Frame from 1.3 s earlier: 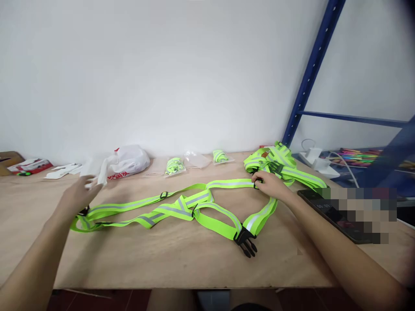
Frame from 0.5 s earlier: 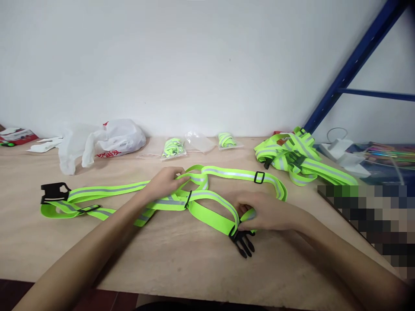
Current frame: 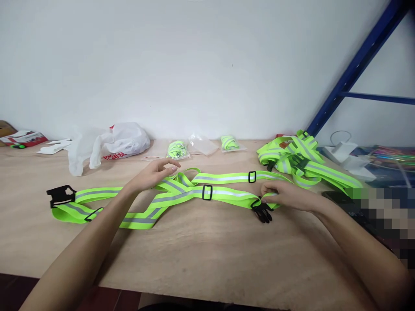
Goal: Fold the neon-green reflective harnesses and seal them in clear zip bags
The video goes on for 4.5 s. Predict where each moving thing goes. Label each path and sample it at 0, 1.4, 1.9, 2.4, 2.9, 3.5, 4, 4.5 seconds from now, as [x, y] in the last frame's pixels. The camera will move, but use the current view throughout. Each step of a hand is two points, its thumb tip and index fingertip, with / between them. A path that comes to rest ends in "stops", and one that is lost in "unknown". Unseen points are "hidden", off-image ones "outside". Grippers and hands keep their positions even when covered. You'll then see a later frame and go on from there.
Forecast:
neon-green reflective harness with black buckles: [176, 194] [185, 190] [186, 184] [188, 189] [194, 195] [198, 192] [196, 192] [201, 192]
left hand: [178, 168]/[180, 169] [160, 170]/[167, 164] [169, 160]/[174, 166] [179, 161]/[183, 165] [182, 183]/[181, 169] [170, 187]/[178, 167] [178, 229]/[177, 220] [132, 247]/[152, 242]
right hand: [258, 198]/[267, 201] [265, 185]/[279, 193] [259, 186]/[267, 194] [256, 185]/[261, 192] unknown

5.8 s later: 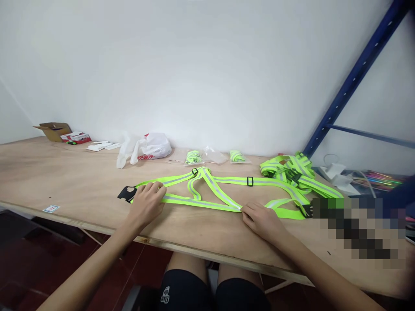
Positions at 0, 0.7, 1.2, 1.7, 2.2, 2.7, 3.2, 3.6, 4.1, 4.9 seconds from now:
neon-green reflective harness with black buckles: [214, 188] [222, 189] [220, 191] [221, 191] [221, 196] [215, 196] [214, 194] [213, 194] [212, 196] [205, 201]
left hand: [159, 196]/[164, 195] [122, 203]/[125, 200] [160, 199]/[149, 204] [140, 188]/[137, 189] [144, 209]/[139, 196] [134, 215]/[137, 199] [137, 212]/[147, 210] [147, 206]/[150, 202] [115, 188]/[116, 186] [122, 190]/[121, 178]
right hand: [246, 211]/[244, 216] [256, 215]/[255, 218] [257, 216]/[255, 218] [256, 216]/[255, 219] [265, 231]/[259, 228] [226, 247]/[219, 231] [224, 247]/[217, 232] [225, 247]/[217, 232] [224, 247]/[217, 233] [291, 233]/[280, 219]

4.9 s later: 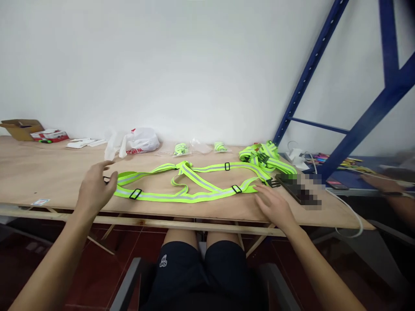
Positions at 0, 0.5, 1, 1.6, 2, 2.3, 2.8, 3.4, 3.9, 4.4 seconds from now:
neon-green reflective harness with black buckles: [193, 179] [194, 178] [192, 180] [192, 181] [185, 181] [186, 182] [186, 183] [187, 183] [188, 188] [188, 190]
left hand: [119, 174]/[117, 165] [167, 213]/[171, 197] [162, 217]/[166, 199] [161, 217]/[162, 194] [141, 212]/[141, 192] [139, 216]/[140, 193] [108, 177]/[93, 170] [142, 203]/[144, 185] [121, 215]/[135, 197] unknown
right hand: [257, 196]/[251, 188] [273, 183]/[281, 176] [279, 188]/[277, 183] [242, 206]/[240, 190] [234, 210]/[230, 193] [238, 211]/[235, 197] [275, 191]/[288, 190] [252, 198]/[253, 188] [229, 218]/[227, 207] [247, 207]/[236, 207]

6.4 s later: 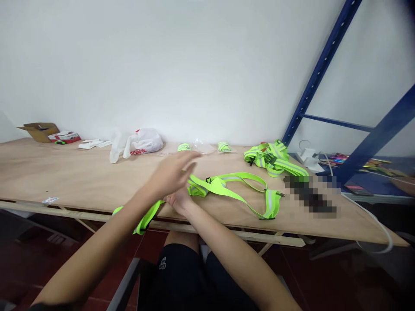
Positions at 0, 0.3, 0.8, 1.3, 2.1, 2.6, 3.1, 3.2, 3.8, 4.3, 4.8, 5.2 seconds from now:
neon-green reflective harness with black buckles: [204, 187] [205, 193] [199, 201] [220, 204] [199, 184] [220, 188] [198, 134] [200, 133] [204, 179] [202, 180] stops
left hand: [198, 170]/[205, 163] [171, 209]/[177, 204] [169, 212]/[170, 217] [199, 208]/[196, 196] [140, 177]/[150, 175] [104, 153]/[108, 165] [132, 83]/[133, 83] [132, 91]/[137, 87] [122, 191]/[133, 184] [134, 180]/[140, 175] [162, 204]/[165, 190] [160, 204]/[163, 190]

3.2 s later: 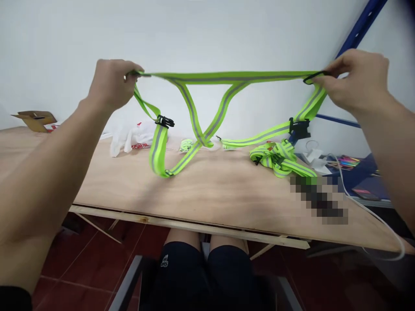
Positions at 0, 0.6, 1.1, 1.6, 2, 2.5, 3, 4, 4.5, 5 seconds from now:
neon-green reflective harness with black buckles: [209, 130] [209, 179] [208, 180] [205, 179] [204, 177] [205, 178] [204, 180] [206, 182] stops
left hand: [137, 79]/[142, 76] [123, 188]/[134, 181] [137, 178]/[142, 172] [166, 203]/[168, 188] [163, 203]/[166, 188] [162, 202]/[165, 188] [167, 189]/[169, 176] [215, 170]/[213, 161] stops
right hand: [308, 81]/[319, 77] [274, 210]/[269, 210] [279, 210]/[273, 201] [268, 217]/[263, 204] [270, 213]/[269, 202] [270, 213]/[268, 201] [266, 196]/[264, 191] [234, 168]/[228, 164] [243, 160]/[238, 159] [242, 162]/[239, 162]

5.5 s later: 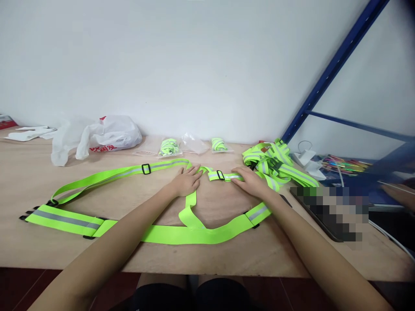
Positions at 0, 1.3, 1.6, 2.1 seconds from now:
right hand: [233, 178]/[230, 173] [255, 182]/[256, 186] [253, 183]/[257, 187] [255, 180]/[257, 184]

